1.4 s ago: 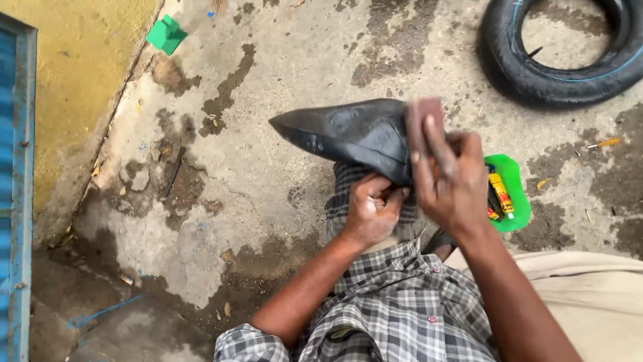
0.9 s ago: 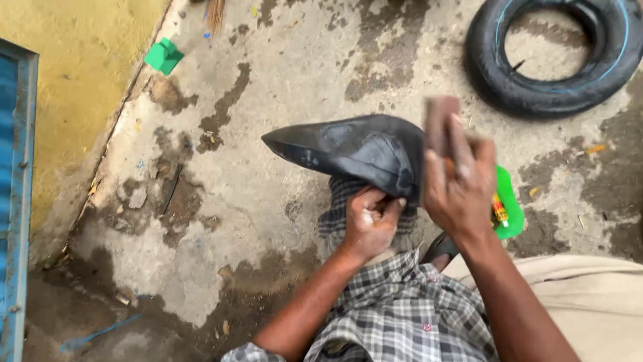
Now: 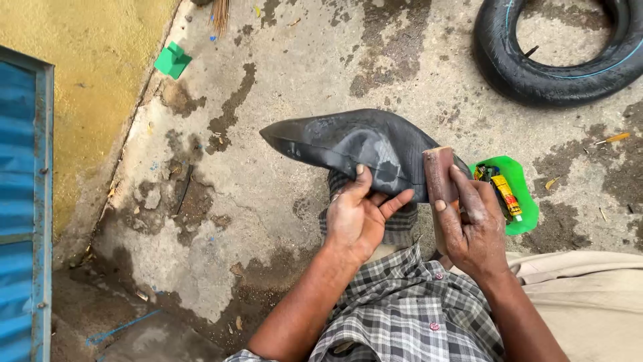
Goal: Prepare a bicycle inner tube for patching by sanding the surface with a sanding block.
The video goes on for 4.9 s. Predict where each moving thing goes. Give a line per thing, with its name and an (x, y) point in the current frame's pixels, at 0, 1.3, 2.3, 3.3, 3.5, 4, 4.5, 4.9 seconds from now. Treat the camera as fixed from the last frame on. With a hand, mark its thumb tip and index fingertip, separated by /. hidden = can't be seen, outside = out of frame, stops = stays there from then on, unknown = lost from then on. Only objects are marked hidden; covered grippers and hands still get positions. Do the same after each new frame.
folded deflated black inner tube: (367, 153) (377, 147) (370, 160) (381, 151) (377, 144) (372, 150) (370, 153) (371, 156)
wooden sanding block with red-brown sandpaper: (443, 198) (435, 129) (444, 157) (442, 188) (419, 165) (423, 148) (442, 126) (434, 134)
left hand: (361, 169)/(379, 168) (389, 172)/(399, 158) (383, 178)/(390, 165) (385, 168)/(392, 159) (386, 169)/(396, 163) (387, 167)/(392, 157) (382, 169)/(384, 154) (382, 171)/(387, 159)
right hand: (442, 204)/(455, 171) (425, 158)/(441, 116) (433, 164)/(449, 127) (425, 199)/(450, 160) (405, 178)/(423, 136) (416, 163)/(433, 120) (428, 143)/(451, 103) (424, 150)/(446, 106)

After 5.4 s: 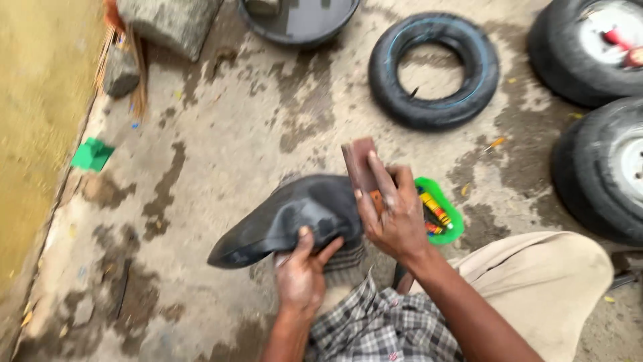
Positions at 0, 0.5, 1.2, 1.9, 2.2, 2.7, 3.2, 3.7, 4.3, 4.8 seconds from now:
folded deflated black inner tube: (306, 216) (298, 223) (305, 216) (290, 212) (285, 228) (303, 209) (297, 202) (304, 206) (295, 203) (290, 208)
wooden sanding block with red-brown sandpaper: (368, 183) (408, 237) (429, 231) (351, 234) (329, 275) (342, 238) (340, 194) (358, 227) (334, 212) (333, 188)
left hand: (303, 227)/(305, 214) (267, 235)/(277, 227) (285, 238)/(290, 237) (314, 241)/(308, 234) (316, 248)/(311, 235) (329, 240)/(330, 237) (330, 236)/(328, 229) (331, 236)/(325, 232) (330, 238)/(328, 243) (326, 241)/(326, 240)
right hand: (361, 196)/(373, 156) (413, 233)/(412, 206) (445, 223)/(425, 215) (354, 243)/(354, 205) (332, 271)/(332, 229) (335, 240)/(338, 205) (338, 214)/(342, 179) (350, 240)/(353, 205) (330, 222)/(330, 189) (332, 206)/(334, 173)

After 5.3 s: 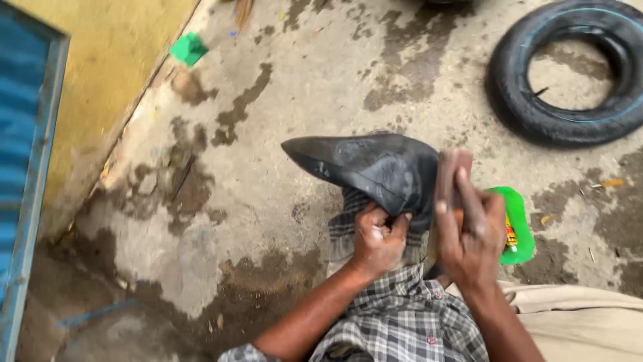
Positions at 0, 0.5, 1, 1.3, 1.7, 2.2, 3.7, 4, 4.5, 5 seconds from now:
folded deflated black inner tube: (380, 173) (383, 163) (386, 168) (382, 162) (394, 158) (394, 167) (377, 171) (385, 162) (381, 165) (387, 169)
wooden sanding block with red-brown sandpaper: (450, 201) (426, 225) (453, 215) (426, 231) (438, 234) (437, 238) (457, 185) (445, 178) (455, 165) (464, 196)
left hand: (407, 209)/(403, 212) (404, 210)/(405, 206) (401, 208)/(397, 200) (410, 216)/(411, 212) (409, 214)/(407, 215) (415, 211)/(418, 216) (409, 213)/(408, 214) (414, 212)/(409, 220) (411, 215)/(411, 215) (414, 213)/(414, 215)
right hand: (432, 202)/(450, 170) (420, 221)/(437, 189) (446, 216)/(471, 184) (430, 239)/(453, 205) (429, 232)/(455, 198) (425, 229)/(454, 195) (439, 192)/(469, 155) (427, 192)/(452, 156) (437, 176)/(464, 141) (444, 197)/(471, 165)

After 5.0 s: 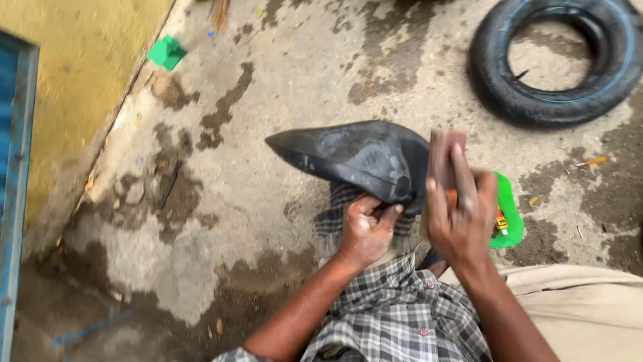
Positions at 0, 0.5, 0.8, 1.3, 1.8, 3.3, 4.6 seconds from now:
folded deflated black inner tube: (370, 161) (369, 150) (376, 154) (379, 143) stops
wooden sanding block with red-brown sandpaper: (445, 181) (459, 176) (446, 185) (440, 180) (457, 164) (445, 174) (432, 135)
left hand: (399, 202)/(399, 205) (383, 191)/(382, 194) (362, 170)/(380, 167) (363, 156)/(379, 153) (381, 159)/(386, 148) (374, 157)/(380, 151) (384, 162)/(389, 151)
right hand: (426, 184)/(449, 150) (445, 179)/(471, 148) (438, 186)/(457, 155) (426, 193)/(450, 157) (432, 169)/(461, 130) (434, 175)/(459, 143) (418, 146)/(440, 108)

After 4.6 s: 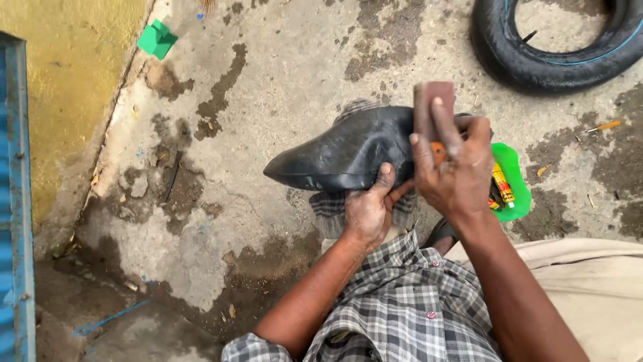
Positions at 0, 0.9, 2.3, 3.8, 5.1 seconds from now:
wooden sanding block with red-brown sandpaper: (434, 136) (450, 166) (421, 193) (409, 217) (420, 195)
left hand: (384, 165)/(389, 151) (378, 166)/(385, 154) (383, 165)/(387, 155) (386, 199)/(387, 192) (397, 197)/(394, 205)
right hand: (419, 148)/(442, 107) (433, 171)/(451, 132) (412, 193)/(429, 157) (395, 224)/(409, 186) (414, 196)/(426, 162)

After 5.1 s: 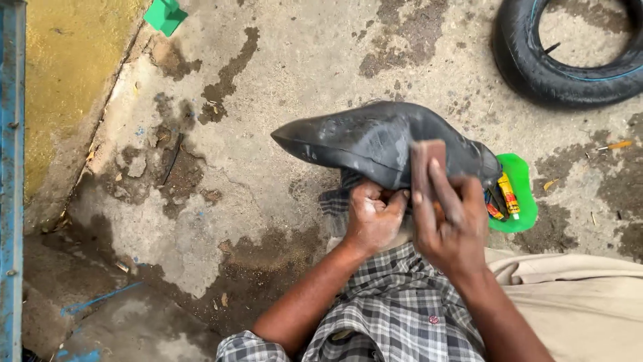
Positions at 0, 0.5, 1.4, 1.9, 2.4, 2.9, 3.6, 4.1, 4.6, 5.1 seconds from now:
wooden sanding block with red-brown sandpaper: (430, 191) (431, 154) (430, 208) (437, 168) (442, 146) (428, 211) (460, 186) (428, 220) (425, 204) (433, 160)
left hand: (405, 193)/(402, 201) (402, 197)/(397, 205) (405, 198)/(402, 201) (407, 194)/(403, 196) (400, 189)/(400, 183) (406, 194)/(408, 196) (407, 194)/(406, 200) (407, 196)/(405, 201) stops
right hand: (424, 192)/(438, 158) (418, 164)/(432, 133) (418, 202)/(435, 168) (423, 170)/(441, 135) (430, 159)/(453, 122) (414, 208)/(435, 171) (434, 191)/(457, 152) (420, 214)/(439, 179) (413, 204)/(433, 166) (418, 174)/(435, 136)

